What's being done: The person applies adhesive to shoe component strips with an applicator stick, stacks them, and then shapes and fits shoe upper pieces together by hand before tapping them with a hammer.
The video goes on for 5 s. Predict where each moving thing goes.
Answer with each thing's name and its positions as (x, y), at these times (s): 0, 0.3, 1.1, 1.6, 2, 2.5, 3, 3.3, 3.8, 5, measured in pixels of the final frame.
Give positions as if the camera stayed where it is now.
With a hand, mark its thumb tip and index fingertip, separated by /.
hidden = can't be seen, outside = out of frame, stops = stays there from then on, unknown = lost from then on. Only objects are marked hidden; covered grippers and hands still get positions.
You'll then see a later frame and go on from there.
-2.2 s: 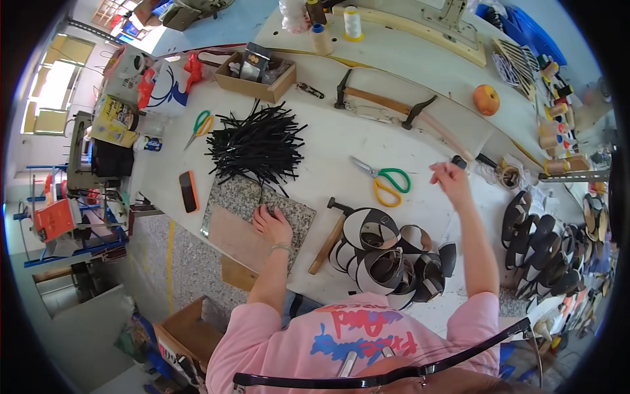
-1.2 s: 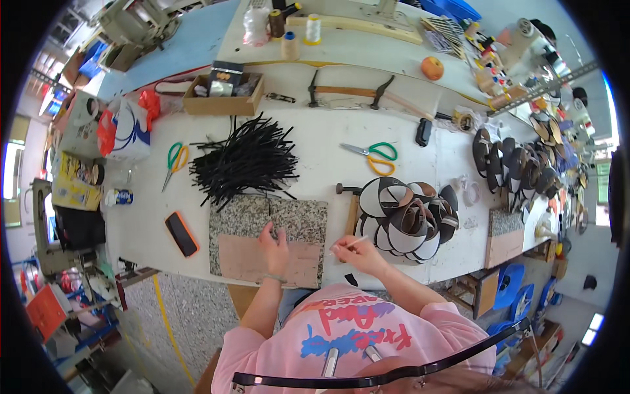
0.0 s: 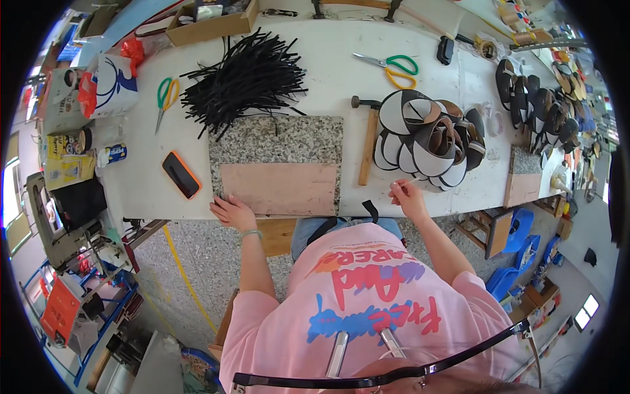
thin applicator stick: (399, 188) (405, 195) (417, 201) (424, 196) (436, 193) (434, 191) (422, 189) (433, 69) hidden hidden
black and white shoe upper with tan lining: (406, 111) (406, 111) (406, 111) (406, 111) (406, 111) (406, 111) (406, 111) (406, 111) (412, 113) (282, 214)
left hand: (231, 196)/(215, 198) (361, 198)/(364, 190) (371, 186)/(369, 182) (371, 189)/(370, 184) (390, 162)/(395, 166) (398, 168)/(405, 175) (390, 169)/(397, 172) (371, 140)/(372, 137) (403, 119)/(389, 86) (274, 180)/(269, 171)
right hand: (392, 186)/(391, 188) (402, 190)/(400, 193) (418, 196)/(415, 199) (422, 193)/(418, 195) (431, 193)/(426, 187) (425, 190)/(426, 181) (409, 184)/(411, 178) (428, 75)/(424, 74) (434, 157)/(440, 152) (270, 201)/(272, 185)

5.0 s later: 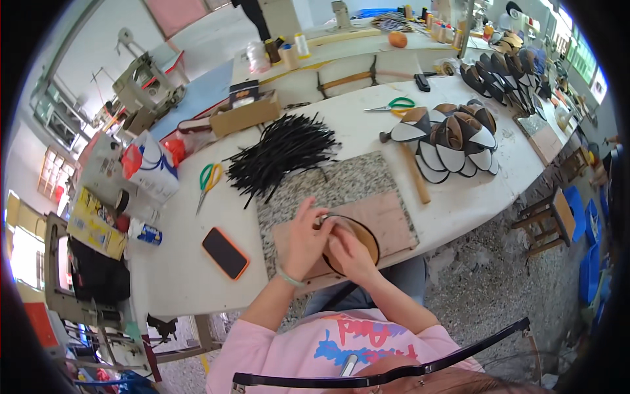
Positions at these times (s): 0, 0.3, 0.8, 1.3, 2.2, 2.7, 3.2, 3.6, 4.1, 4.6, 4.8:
black and white shoe upper with tan lining: (351, 244) (353, 262) (364, 267) (321, 262) (322, 248) (325, 264) (332, 221) (330, 215) (328, 211) (326, 234) (322, 244)
left hand: (331, 221)/(323, 214) (331, 245)/(332, 239) (351, 222)/(359, 229) (317, 273)/(325, 267) (267, 258)/(290, 242) (323, 280)/(317, 262) (322, 250)/(322, 247) (328, 240)/(324, 234) (329, 240)/(323, 235) (331, 248)/(327, 244) (313, 262)/(319, 253)
right hand: (333, 241)/(331, 227) (337, 244)/(332, 235) (370, 264)/(361, 258) (345, 242)/(335, 243) (313, 284)/(325, 270) (347, 274)/(348, 267) (349, 249)/(351, 245) (342, 240)/(347, 230) (344, 230)/(344, 225) (346, 242)/(341, 242) (353, 254)/(353, 252)

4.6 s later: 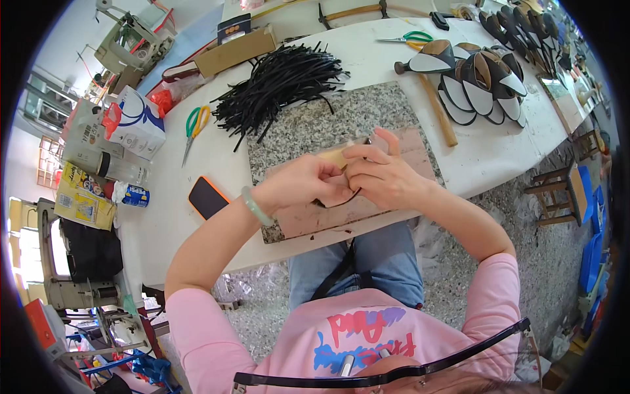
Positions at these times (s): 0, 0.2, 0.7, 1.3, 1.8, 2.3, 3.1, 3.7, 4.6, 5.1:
black and white shoe upper with tan lining: (339, 173) (336, 184) (337, 141) (331, 140) (326, 144) (317, 146) (303, 151) (296, 159) (333, 167) (349, 181)
left hand: (343, 193)/(337, 189) (322, 212)/(330, 200) (328, 180)/(326, 179) (330, 180)/(325, 178) (323, 178)/(319, 177) (317, 177)/(313, 172) (299, 181)/(299, 178) (294, 174)/(290, 172) (333, 185)/(323, 174) (336, 183)/(332, 175)
right hand: (363, 185)/(356, 185) (376, 201)/(378, 198) (370, 194)/(370, 192) (366, 197)/(366, 194) (359, 198)/(359, 195) (349, 198)/(349, 194) (338, 196)/(337, 192) (325, 192)/(325, 188) (358, 168)/(350, 167) (367, 187)/(360, 182)

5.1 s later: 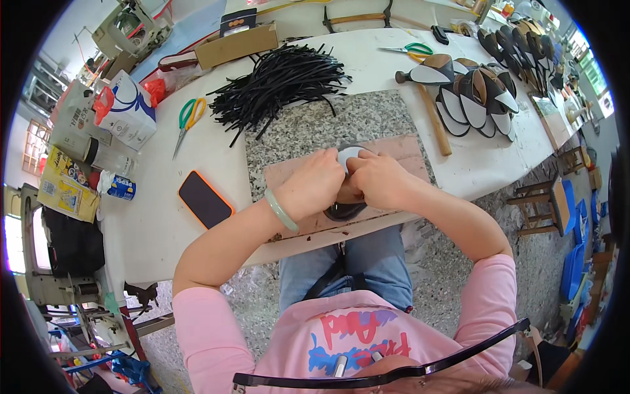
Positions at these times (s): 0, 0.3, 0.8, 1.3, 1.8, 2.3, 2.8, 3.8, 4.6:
black and white shoe upper with tan lining: (348, 184) (349, 189) (355, 190) (359, 190) (357, 192) (356, 189) (354, 190) (340, 193) (333, 195)
left hand: (334, 185)/(331, 177) (332, 191)/(325, 185) (349, 195)/(351, 177) (359, 183)/(356, 174) (363, 180)/(350, 175) (352, 176)/(337, 173) (334, 189)/(326, 182) (328, 180)/(323, 176) (316, 182)/(322, 171)
right hand: (364, 190)/(358, 185) (368, 191)/(366, 186) (364, 172)/(375, 168) (371, 192)/(387, 188) (375, 181)/(387, 184) (385, 199)/(372, 185) (377, 178)/(368, 166) (360, 199)/(352, 186) (343, 198)/(331, 190)

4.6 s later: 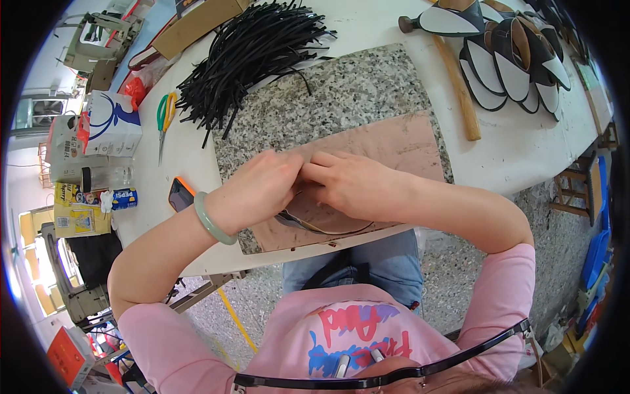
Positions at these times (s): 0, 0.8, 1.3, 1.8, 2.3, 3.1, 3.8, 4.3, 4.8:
black and white shoe upper with tan lining: (315, 199) (315, 202) (288, 201) (283, 155) (309, 205) (307, 152) (321, 146) (341, 171) (336, 181)
wooden-handled hammer: (454, 79) (454, 79) (454, 79) (454, 79) (454, 79) (454, 79) (440, 29) (431, 166) (390, 217)
left hand: (293, 184)/(299, 169) (279, 193)/(272, 168) (253, 175)/(261, 156) (257, 162)/(261, 169) (244, 165)/(260, 162) (290, 200)/(297, 188) (292, 140)/(286, 127) (321, 157)/(323, 140) (304, 187)/(304, 172)
right hand: (326, 202)/(312, 193) (321, 207)/(292, 196) (302, 216)/(284, 211) (270, 174)/(270, 160) (289, 158)/(268, 148) (310, 190)/(324, 181) (441, 34)/(448, 33) (423, 196)/(422, 151) (369, 228)/(350, 199)

